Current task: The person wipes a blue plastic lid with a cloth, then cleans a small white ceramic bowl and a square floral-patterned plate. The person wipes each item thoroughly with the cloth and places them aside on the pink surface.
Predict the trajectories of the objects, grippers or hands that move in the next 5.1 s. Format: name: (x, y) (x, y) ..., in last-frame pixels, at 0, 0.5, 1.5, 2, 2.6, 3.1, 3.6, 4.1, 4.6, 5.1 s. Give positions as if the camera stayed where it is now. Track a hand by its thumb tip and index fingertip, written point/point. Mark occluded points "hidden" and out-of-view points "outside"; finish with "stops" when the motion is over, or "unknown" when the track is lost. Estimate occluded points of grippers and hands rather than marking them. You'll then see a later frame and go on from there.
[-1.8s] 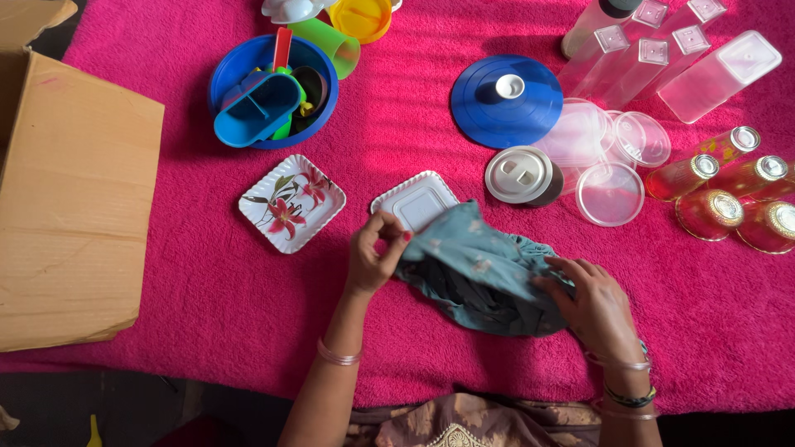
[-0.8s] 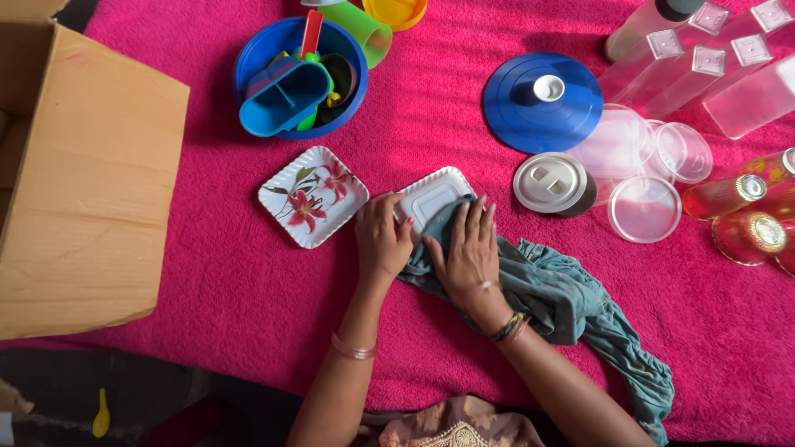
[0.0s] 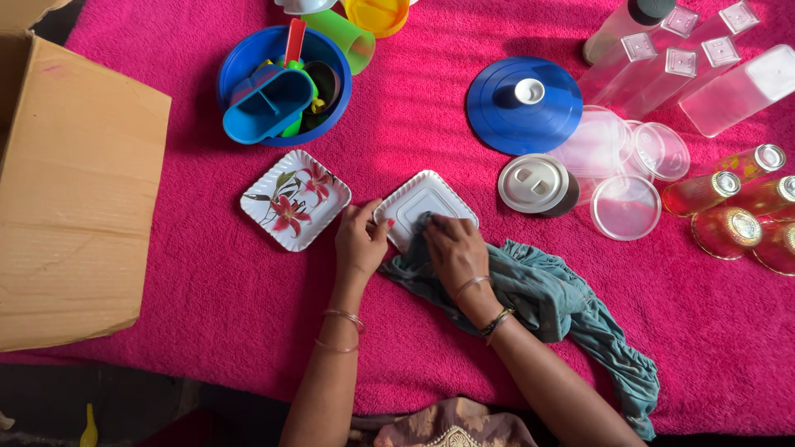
teal cloth: (532, 291) (522, 267) (518, 254) (527, 266) (533, 279) (521, 267) (534, 282) (555, 305) (619, 369) (553, 304)
square white floral plate: (426, 212) (417, 197) (412, 207) (417, 206) (417, 202) (417, 203) (420, 206) (409, 195) (445, 238) (433, 233)
left hand: (389, 221)/(379, 202) (387, 225)/(374, 197) (397, 224)/(370, 198) (398, 225)/(371, 197) (396, 225)/(371, 196) (385, 219)/(371, 198) (385, 218)/(371, 198) (402, 228)/(388, 201) (432, 230)/(422, 212) (397, 199)/(396, 195)
right hand: (427, 235)/(427, 221) (409, 197)/(406, 189) (418, 163)/(411, 159) (451, 182)/(459, 186) (423, 244)/(442, 252) (403, 211)/(382, 191) (442, 254)/(416, 231) (473, 312)/(459, 289) (688, 409)/(663, 362) (442, 221)/(442, 203)

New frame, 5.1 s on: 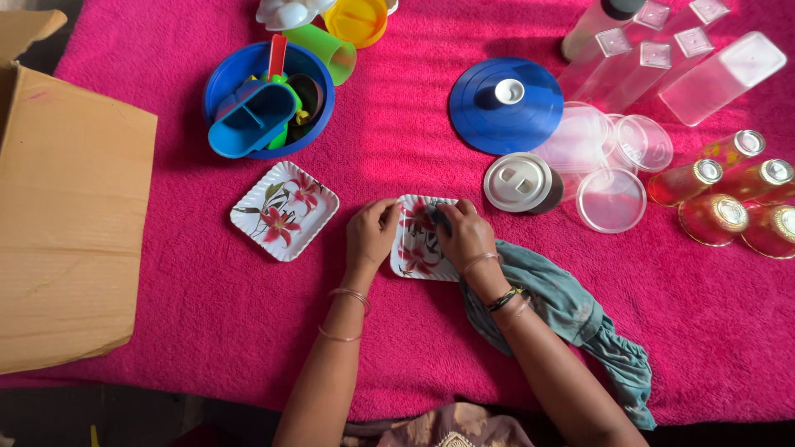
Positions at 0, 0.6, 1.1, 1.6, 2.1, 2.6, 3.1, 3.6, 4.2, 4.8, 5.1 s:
teal cloth: (553, 302) (540, 292) (536, 295) (538, 293) (541, 296) (547, 301) (537, 292) stops
right hand: (439, 225)/(438, 207) (421, 238)/(424, 213) (416, 240)/(416, 216) (428, 258)/(413, 248) (419, 263)/(404, 252) (463, 276)/(461, 278) (415, 271)/(403, 260) (437, 239)/(433, 232) (441, 243)/(436, 232) (427, 257)/(428, 249) (426, 232)/(416, 214)

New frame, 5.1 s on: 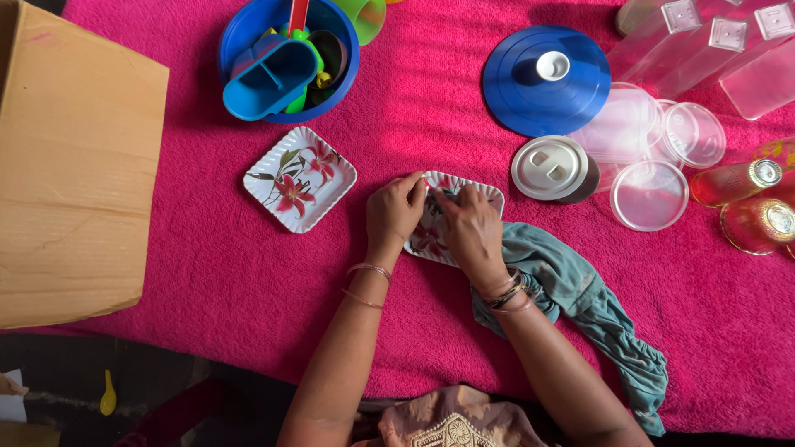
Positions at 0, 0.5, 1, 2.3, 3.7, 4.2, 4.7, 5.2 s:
teal cloth: (563, 284) (564, 284) (558, 278) (560, 285) (549, 278) (551, 277) (552, 276) (541, 273)
square white floral plate: (452, 220) (451, 220) (450, 220) (451, 223) (423, 193) (421, 192) (424, 195) (428, 197)
left hand: (423, 179)/(420, 172) (423, 179)/(420, 173) (427, 181)/(421, 169) (429, 184)/(422, 173) (385, 171)/(374, 164) (388, 172)/(378, 165) (393, 172)/(384, 164) (396, 171)/(385, 164)
right hand: (447, 211)/(439, 191) (462, 207)/(461, 192) (451, 194)/(447, 189) (427, 263)/(423, 255) (423, 237)/(418, 230) (446, 213)/(441, 208) (431, 208)/(437, 201) (412, 208)/(407, 198)

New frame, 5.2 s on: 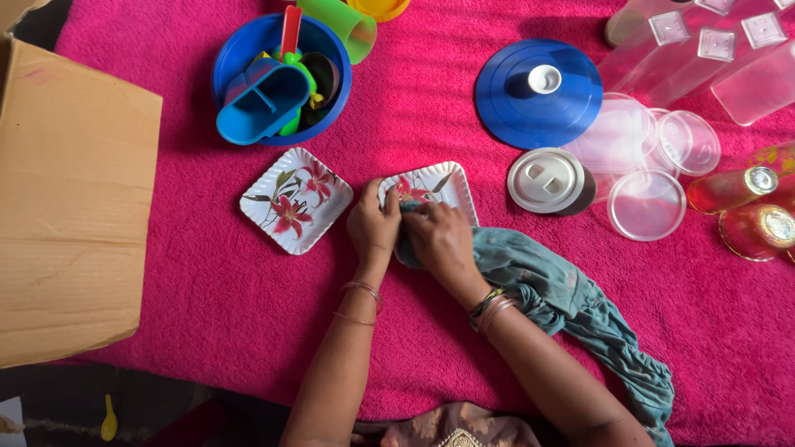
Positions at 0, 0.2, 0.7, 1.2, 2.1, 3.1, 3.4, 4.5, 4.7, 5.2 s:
right hand: (412, 223)/(407, 214) (437, 192)/(440, 180) (448, 189)/(449, 177) (435, 189)/(437, 182) (462, 247)/(469, 241) (421, 224)/(411, 211) (434, 208)/(435, 190) (427, 249)/(408, 243) (426, 260)/(413, 256) (470, 222)/(470, 205)

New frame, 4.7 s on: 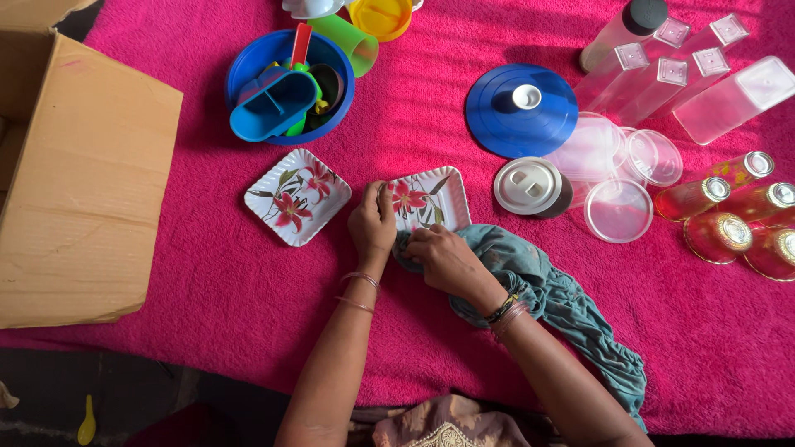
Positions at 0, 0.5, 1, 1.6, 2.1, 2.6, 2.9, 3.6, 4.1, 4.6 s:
left hand: (387, 187)/(386, 185) (384, 186)/(385, 182) (387, 183)/(387, 182) (387, 184)/(386, 179) (387, 184)/(386, 182) (387, 184)/(387, 183) (399, 187)/(387, 175) (409, 203)/(414, 205) stops
right hand: (421, 260)/(409, 255) (463, 224)/(462, 208) (432, 224)/(424, 195) (417, 226)/(403, 207) (420, 213)/(415, 189) (413, 222)/(413, 204) (414, 248)/(416, 235) (443, 237)/(444, 223) stops

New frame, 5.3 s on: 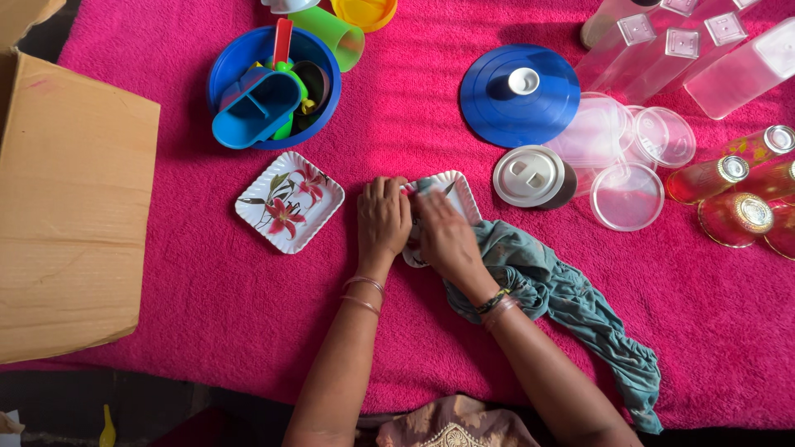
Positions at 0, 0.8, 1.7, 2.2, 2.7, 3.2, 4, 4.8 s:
teal cloth: (534, 278) (548, 282) (568, 292) (558, 303) (564, 300) (573, 289) (551, 288) (536, 278)
square white floral plate: (437, 219) (440, 220) (455, 123) (540, 89) (547, 96) stops
square white floral plate: (289, 202) (289, 202) (289, 202) (289, 202) (289, 202) (300, 200) (425, 207) (423, 213)
left hand: (404, 193)/(402, 183) (398, 200)/(406, 187) (436, 154)/(441, 144) (523, 132)/(541, 123) (497, 160)/(498, 144) (357, 204)/(332, 179) (388, 207)/(390, 198) (381, 215)/(378, 198)
right hand: (423, 226)/(423, 194) (445, 272)/(428, 269) (463, 255)/(456, 252) (457, 253)/(452, 250) (458, 250)/(448, 251) (465, 253)/(450, 249) (445, 212)/(448, 184) (405, 234)/(396, 212)

